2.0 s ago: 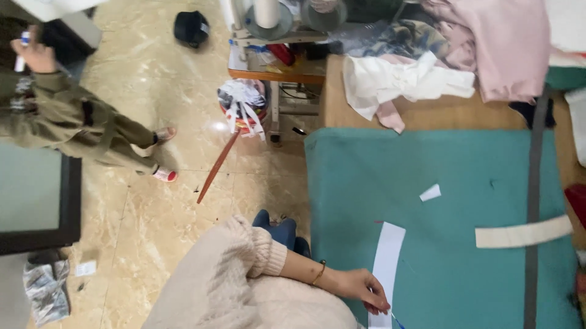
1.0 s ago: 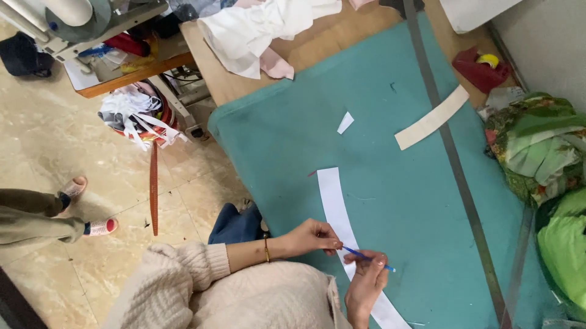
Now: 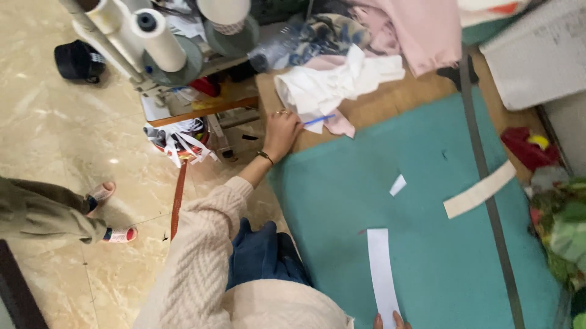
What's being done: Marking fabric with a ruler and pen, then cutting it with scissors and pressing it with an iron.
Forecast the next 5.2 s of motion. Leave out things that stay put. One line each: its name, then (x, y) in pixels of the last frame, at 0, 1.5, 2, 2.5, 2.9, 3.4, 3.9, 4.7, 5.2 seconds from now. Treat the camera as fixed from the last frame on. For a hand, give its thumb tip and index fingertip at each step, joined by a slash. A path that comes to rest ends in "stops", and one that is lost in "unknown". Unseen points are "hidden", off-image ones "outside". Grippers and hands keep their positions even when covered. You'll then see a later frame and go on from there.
blue pen: (316, 121) (200, 55) (200, 55) (200, 55) hidden hidden hidden hidden hidden
long pink fabric piece: hidden hidden (388, 7) (521, 215) (438, 246) (441, 271) (439, 284) (461, 285) (500, 290)
left hand: (304, 124)/(298, 124) (377, 35)/(371, 19) outside (499, 293)/(492, 290) (399, 281)/(400, 282) (418, 243)/(429, 242) (426, 205)/(425, 198) (408, 172)/(410, 175) (465, 160)/(467, 165)

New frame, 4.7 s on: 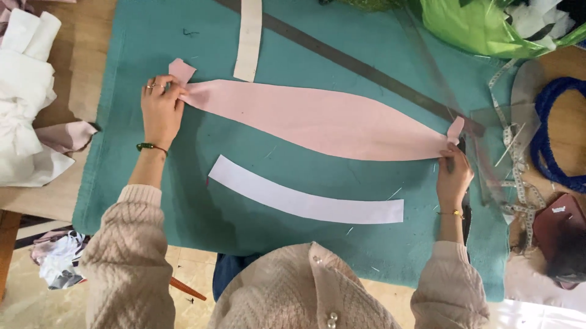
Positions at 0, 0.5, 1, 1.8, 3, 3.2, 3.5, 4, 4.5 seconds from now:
long pink fabric piece: (316, 121) (331, 94) (324, 113) (318, 116) (315, 106) stops
left hand: (180, 93)/(180, 96) (177, 32)/(181, 35) (180, 69)/(190, 72) (239, 109)/(243, 98) (273, 128)/(267, 120) (272, 129)/(265, 123) (259, 117)/(254, 117) (301, 113)/(296, 109) (273, 98)/(270, 96)
right hand: (442, 158)/(443, 154) (478, 138)/(478, 137) (465, 159)/(464, 154) (405, 160)/(411, 144) (382, 131)/(384, 140) (382, 129)/(383, 138) (388, 126)/(389, 134) stops

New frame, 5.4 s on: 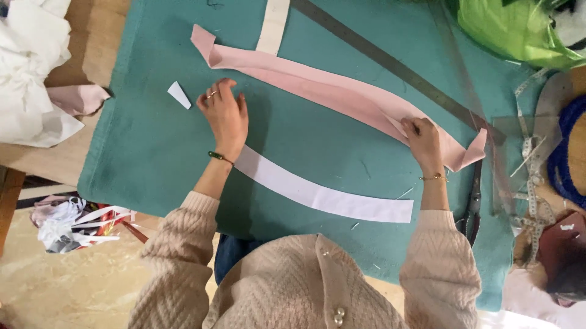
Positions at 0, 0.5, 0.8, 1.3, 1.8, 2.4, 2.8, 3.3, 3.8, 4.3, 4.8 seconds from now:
long pink fabric piece: (336, 92) (336, 93) (334, 92) (337, 93) (336, 104) (339, 105) (337, 107) (336, 108) (335, 106) (329, 124) (335, 133)
curved cream pattern strip: (274, 25) (274, 25) (274, 25) (274, 25) (274, 25) (274, 25) (274, 25) outside outside stops
left hand: (245, 96)/(239, 88) (284, 109)/(280, 109) (278, 118)/(278, 112) (358, 187)/(352, 188) (357, 201)/(351, 195) (284, 103)/(272, 75) (257, 73)/(245, 59) (223, 29)/(226, 12) (262, 65)/(256, 60) (238, 99)/(236, 100) (229, 123)/(226, 123)
right hand: (408, 122)/(405, 128) (406, 123)/(405, 131) (407, 121)/(405, 129) (415, 122)/(409, 133) (425, 139)/(405, 147) (402, 158)/(415, 139) (407, 160)/(417, 139) (409, 161)/(418, 140) (408, 115)/(414, 110) (413, 144)/(411, 141) (422, 147)/(421, 144)

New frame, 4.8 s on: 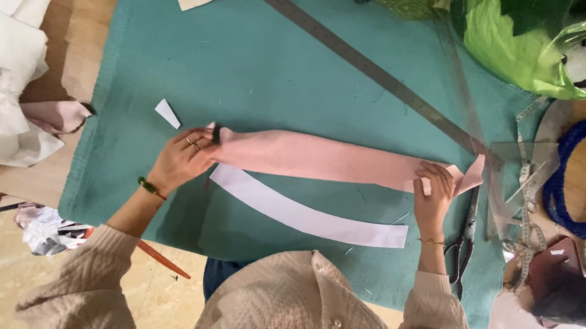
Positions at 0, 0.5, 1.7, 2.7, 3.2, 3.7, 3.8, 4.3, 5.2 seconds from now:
long pink fabric piece: (330, 158) (330, 127) (320, 139) stops
curved white interfacing strip: (305, 218) (305, 218) (305, 218) (306, 223) (349, 219) (379, 138) (382, 140) (370, 135) (358, 130)
left hand: (218, 147)/(214, 147) (222, 78)/(216, 74) (276, 171)/(278, 164) (300, 224)/(297, 219) (334, 246)/(352, 218) (303, 121)/(308, 115) (295, 117)/(298, 110) (286, 115)/(268, 115) (268, 111)/(255, 111)
right hand: (419, 174)/(417, 172) (422, 138)/(424, 136) (451, 186)/(465, 176) (301, 233)/(310, 220) (396, 207)/(395, 193) (447, 173)/(448, 161) (444, 169)/(446, 161) (444, 169)/(454, 160) (445, 167)/(460, 160)

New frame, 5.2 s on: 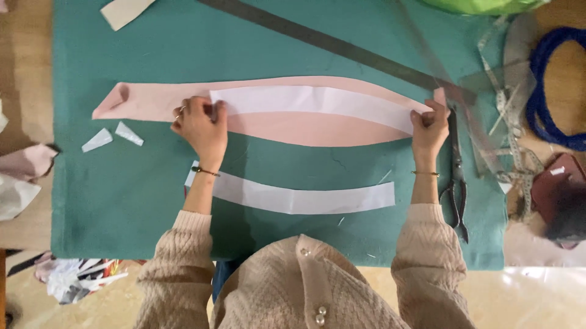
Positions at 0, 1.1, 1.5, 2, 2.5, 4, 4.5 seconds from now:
left hand: (223, 104)/(210, 107) (307, 103)/(303, 86) (301, 91)/(291, 90) (308, 94)/(305, 78) (338, 131)/(333, 97) (235, 108)/(214, 94) (335, 133)/(327, 101)
right hand: (416, 113)/(429, 102) (418, 113)/(426, 105) (419, 112)/(428, 105) (438, 113)/(440, 105) (365, 131)/(381, 106) (351, 112)/(354, 103) (353, 99)/(356, 100)

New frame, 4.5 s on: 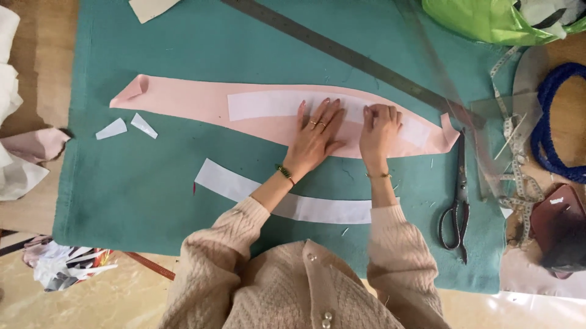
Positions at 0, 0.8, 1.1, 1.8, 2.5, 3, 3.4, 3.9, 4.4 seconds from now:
black steam iron: (563, 249) (563, 249) (563, 249) (563, 249) (563, 249) (563, 249) outside (534, 208) (414, 127)
left hand: (347, 143)/(342, 111) (349, 140)/(349, 107) (349, 141)/(351, 109) (352, 145)/(358, 117) (349, 144)/(351, 112) (356, 140)/(355, 107) (353, 140)/(353, 108) (354, 139)/(351, 109) (346, 138)/(346, 111)
right hand: (366, 111)/(370, 113) (357, 112)/(360, 114) (368, 113)/(367, 120) (389, 205)/(408, 190) (403, 147)/(435, 131) outside outside (573, 206)/(585, 177) (449, 104)/(460, 100)

